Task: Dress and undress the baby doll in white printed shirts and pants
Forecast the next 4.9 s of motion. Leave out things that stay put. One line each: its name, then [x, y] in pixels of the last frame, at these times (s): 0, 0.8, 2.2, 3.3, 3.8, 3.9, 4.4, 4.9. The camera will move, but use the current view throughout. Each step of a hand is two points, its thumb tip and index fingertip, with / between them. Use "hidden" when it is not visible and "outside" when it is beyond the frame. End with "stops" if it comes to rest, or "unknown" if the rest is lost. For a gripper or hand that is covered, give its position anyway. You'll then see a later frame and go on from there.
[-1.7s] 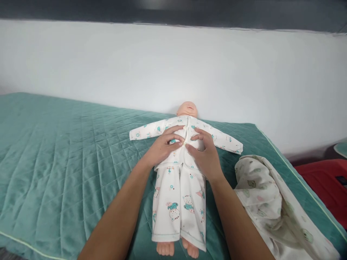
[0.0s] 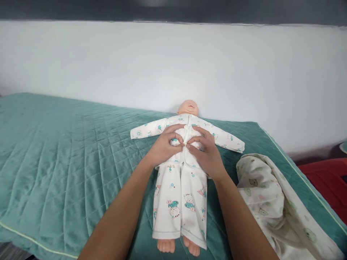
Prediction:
left hand: [182, 145]/[183, 145] [183, 144]/[184, 145] [186, 144]/[184, 143] [140, 131]/[139, 125] [163, 129]/[169, 121] [162, 127]/[168, 120] [154, 124]/[159, 119] [160, 128]/[169, 119]
right hand: [188, 144]/[188, 144] [187, 145]/[186, 147] [186, 143]/[187, 145] [227, 146]/[228, 147] [208, 132]/[204, 123] [207, 130]/[201, 121] [209, 130]/[203, 121] [208, 131]/[205, 122]

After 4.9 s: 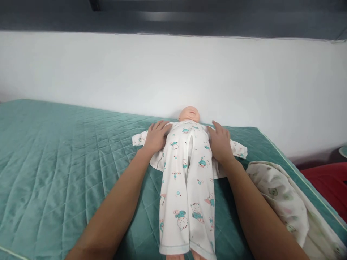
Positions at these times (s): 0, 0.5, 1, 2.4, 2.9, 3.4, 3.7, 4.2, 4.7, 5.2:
baby doll: [189, 146] [189, 146] [188, 145] [195, 148] [192, 148] [192, 147] [192, 147] [193, 150] [186, 150] [180, 151]
white printed baby shirt: [188, 145] [188, 146] [160, 152] [162, 153] [162, 155] [190, 149] [219, 158] [219, 159] [219, 161] [216, 160]
left hand: [162, 134]/[171, 126] [163, 136]/[164, 128] [162, 137]/[163, 127] [154, 134]/[153, 132] [165, 134]/[163, 128] [159, 133]/[159, 128] [156, 135]/[156, 130] [198, 130]/[201, 128] unknown
right hand: [211, 137]/[207, 128] [209, 139]/[208, 133] [194, 124]/[187, 117] [172, 129]/[172, 124] [188, 121]/[183, 122] [217, 135]/[211, 130] [219, 133]/[216, 131] [220, 133]/[215, 133] [219, 133]/[215, 136] [222, 133]/[218, 135]

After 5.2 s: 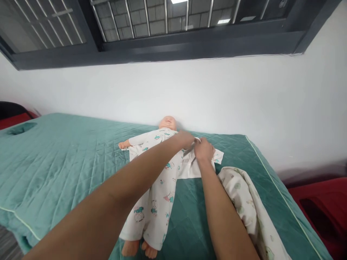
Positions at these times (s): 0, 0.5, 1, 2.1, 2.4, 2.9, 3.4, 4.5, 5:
baby doll: [162, 155] [155, 152] [154, 152] [160, 150] stops
white printed baby shirt: [190, 165] [188, 161] [186, 160] [181, 162] stops
white printed baby pants: [156, 195] [156, 195] [156, 195] [147, 182] [144, 191] [143, 193] [143, 197] stops
left hand: [186, 146]/[189, 145] [182, 140]/[186, 137] [181, 138]/[184, 133] [155, 136]/[154, 132] [155, 137]/[153, 138] [152, 141]/[153, 142] [152, 142]/[151, 148] [134, 162]/[134, 169] [139, 162]/[136, 163]
right hand: [199, 139]/[198, 142] [203, 140]/[200, 140] [206, 142]/[205, 135] [167, 140]/[171, 132] [155, 148]/[159, 134] [154, 151]/[157, 143] [153, 158]/[157, 161] [161, 161]/[174, 170] [159, 166]/[171, 174]

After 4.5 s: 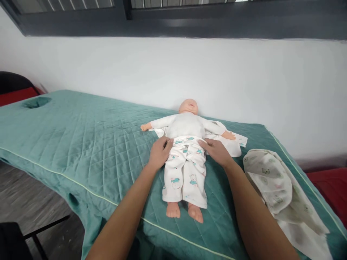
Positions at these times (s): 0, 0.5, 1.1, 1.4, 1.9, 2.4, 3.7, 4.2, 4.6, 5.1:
white printed baby pants: [185, 170] [184, 169] [186, 164] [186, 166] [185, 167] [186, 170] [184, 174] [185, 189] [197, 239] hidden
left hand: [172, 140]/[171, 146] [178, 139]/[173, 141] [178, 141]/[176, 143] [176, 149]/[175, 150] [176, 147]/[175, 146] [178, 158]/[174, 165] [179, 200]/[175, 169] [174, 199]/[174, 178] [173, 259]/[189, 216] unknown
right hand: [198, 140]/[209, 149] [196, 144]/[208, 152] [199, 140]/[206, 141] [201, 144]/[205, 145] [193, 154]/[201, 163] [195, 150]/[201, 156] [193, 184]/[196, 186] [194, 206]/[198, 197] [230, 245]/[246, 238] unknown

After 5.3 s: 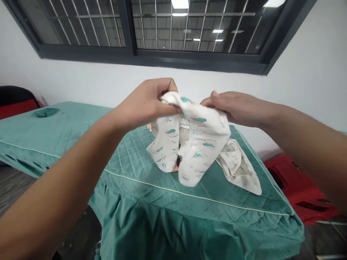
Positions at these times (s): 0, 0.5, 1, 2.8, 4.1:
baby doll: [183, 134] [183, 134] [183, 134] [162, 120] [132, 119]
white printed baby shirt: [200, 138] [200, 138] [200, 138] [200, 138] [189, 138]
white printed baby pants: [191, 134] [190, 153] [173, 144] [140, 158] [146, 152]
left hand: [179, 111]/[173, 105] [179, 121]/[172, 113] [147, 97]/[130, 103] [152, 115]/[157, 121] [146, 147]/[148, 144]
right hand: [206, 99]/[204, 117] [191, 102]/[206, 107] [223, 69]/[208, 97] [167, 103]/[171, 111] [180, 122]/[183, 122]

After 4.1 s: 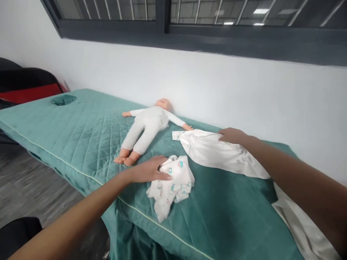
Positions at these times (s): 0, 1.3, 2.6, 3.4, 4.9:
white printed baby shirt: [220, 153] [259, 221] outside outside hidden
white printed baby pants: [171, 184] [226, 212] outside outside hidden
left hand: [171, 174]/[172, 165] [219, 172]/[218, 153] outside outside/[61, 253] outside
right hand: [216, 135]/[220, 135] [222, 189]/[212, 196] [233, 215]/[227, 202] [232, 219]/[225, 204] unknown

